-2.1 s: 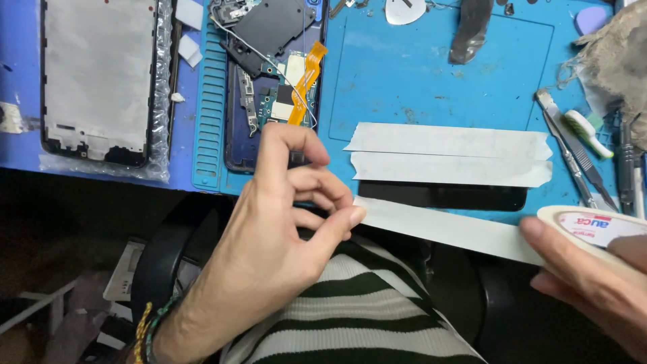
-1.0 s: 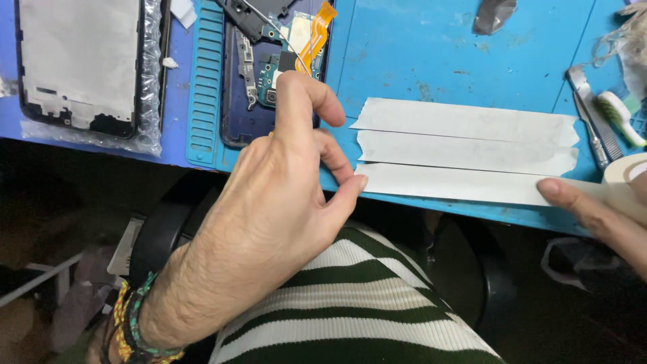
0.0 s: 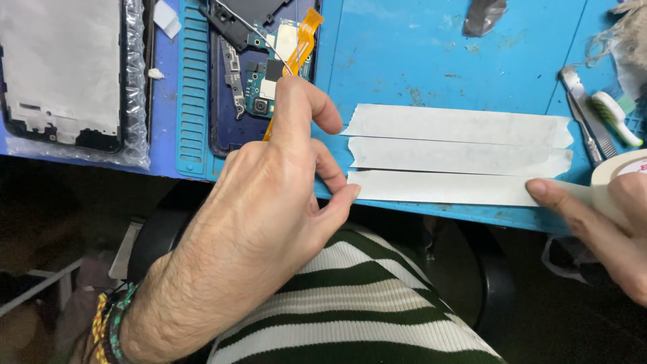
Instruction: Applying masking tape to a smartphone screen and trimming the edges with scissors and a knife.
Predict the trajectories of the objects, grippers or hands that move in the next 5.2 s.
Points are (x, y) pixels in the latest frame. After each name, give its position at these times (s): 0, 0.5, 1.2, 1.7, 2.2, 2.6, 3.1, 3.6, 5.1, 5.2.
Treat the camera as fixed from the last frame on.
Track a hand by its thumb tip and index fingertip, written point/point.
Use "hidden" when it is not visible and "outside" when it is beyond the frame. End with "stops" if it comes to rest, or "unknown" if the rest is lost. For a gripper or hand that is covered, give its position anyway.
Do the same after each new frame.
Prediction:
masking tape roll: (623, 182) (622, 182) (623, 182) (622, 181) (624, 181) (622, 178) (626, 175) (634, 174) outside outside
left hand: (338, 192)/(323, 122) (339, 189)/(328, 123) (339, 190)/(328, 123) (339, 184)/(329, 114) (341, 186)/(329, 115) (343, 183)/(334, 112) (334, 168)/(340, 96) (455, 259)/(484, 178) (508, 280)/(528, 169) (525, 284)/(541, 170)
right hand: (595, 204)/(537, 177) (583, 199)/(541, 168) (586, 200)/(539, 168) (584, 200)/(540, 167) (579, 201)/(543, 169) (576, 201)/(541, 168) (587, 198)/(533, 167) (587, 192)/(532, 155) (581, 209)/(568, 160) (578, 209)/(571, 163)

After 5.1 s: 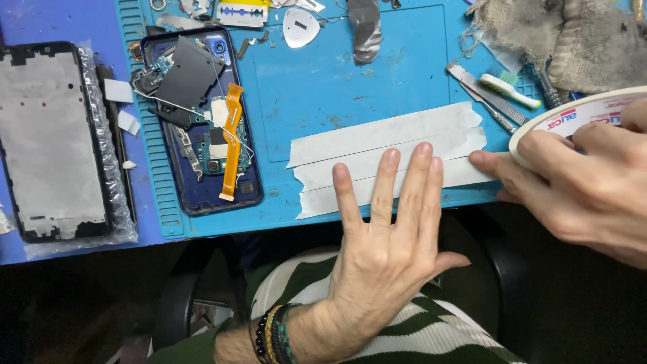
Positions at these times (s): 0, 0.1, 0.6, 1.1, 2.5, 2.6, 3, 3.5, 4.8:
masking tape roll: (581, 126) (576, 120) (583, 135) (595, 130) (595, 117) (595, 115) (594, 120) (582, 135) (511, 77)
left hand: (469, 263)/(439, 163) (484, 263)/(449, 161) (487, 266)/(473, 151) (492, 266)/(466, 151) (461, 253)/(461, 175) (457, 258)/(460, 179) (455, 257)/(455, 178) (447, 241)/(447, 193) (444, 214)/(456, 173)
right hand: (508, 182)/(481, 145) (504, 184)/(482, 146) (528, 176)/(487, 146) (514, 156)/(517, 135) (517, 144)/(540, 156) (518, 143)/(541, 154) (533, 158)/(528, 140) (528, 153)/(507, 160) (503, 134)/(497, 115)

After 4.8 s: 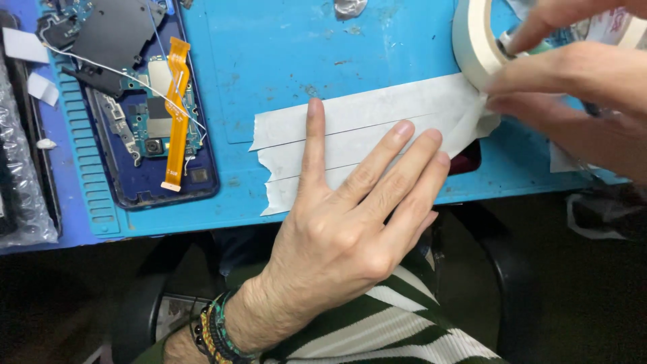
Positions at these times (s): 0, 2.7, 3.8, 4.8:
masking tape roll: (516, 42) (528, 57) stops
left hand: (429, 205)/(444, 155) (443, 191)/(452, 165) (435, 205)/(443, 162) (453, 223)/(442, 153)

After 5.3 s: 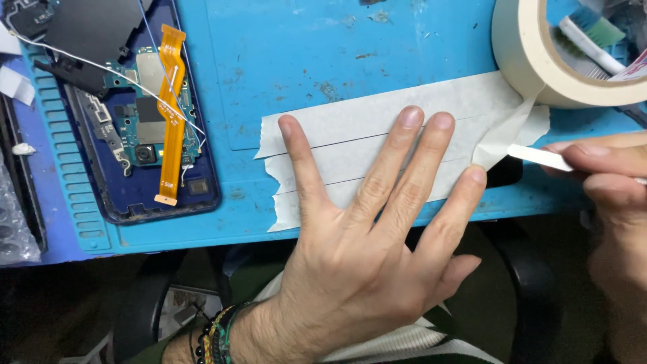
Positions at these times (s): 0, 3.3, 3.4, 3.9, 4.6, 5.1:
masking tape roll: (576, 44) (576, 44) (591, 38) outside outside outside
slim metal craft knife: (581, 166) hidden hidden hidden hidden outside
left hand: (481, 249)/(479, 168) (476, 230)/(503, 186) (472, 232)/(499, 188) (456, 227)/(496, 189) (442, 230)/(538, 231) (492, 288)/(484, 167)
right hand: (627, 170)/(583, 149) outside outside outside (636, 171)/(590, 164) (641, 183)/(578, 159)

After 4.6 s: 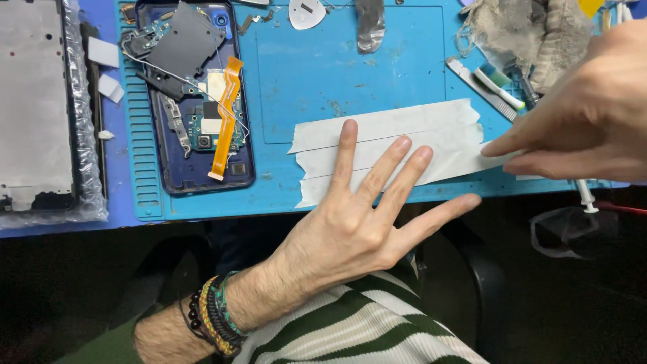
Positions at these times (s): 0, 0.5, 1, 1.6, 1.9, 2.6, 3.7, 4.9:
masking tape roll: (563, 112) (572, 119) (567, 114) (567, 116) hidden hidden (601, 125) (579, 145)
left hand: (408, 208)/(469, 195) (449, 255)/(431, 155) (431, 203)/(449, 142) (460, 207)/(466, 140) (464, 228)/(466, 140) (472, 138)/(471, 141) (478, 134)/(472, 140) (482, 140)/(471, 150)
right hand: (531, 164)/(503, 161) (538, 174)/(497, 159) (530, 171)/(496, 164) (524, 163)/(515, 163) (518, 138)/(537, 136) (507, 143)/(537, 150) (514, 141)/(542, 161) (521, 173)/(500, 146)

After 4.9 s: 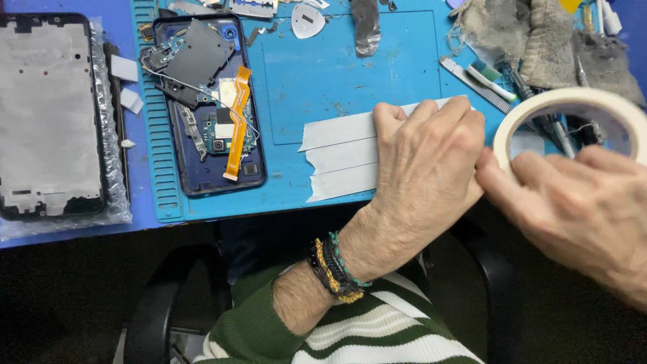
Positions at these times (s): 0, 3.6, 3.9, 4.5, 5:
smartphone screen covered with masking tape: (384, 151) (396, 128) (366, 170) (361, 187) (360, 226)
left hand: (478, 141)/(469, 150) (404, 98)/(370, 105) (366, 144)/(343, 150) (353, 161)/(332, 161) (373, 175)/(376, 159)
right hand: (520, 171)/(497, 147) (431, 188)/(452, 109) (421, 102)/(417, 122) (516, 50)/(433, 61) (404, 135)/(414, 147)

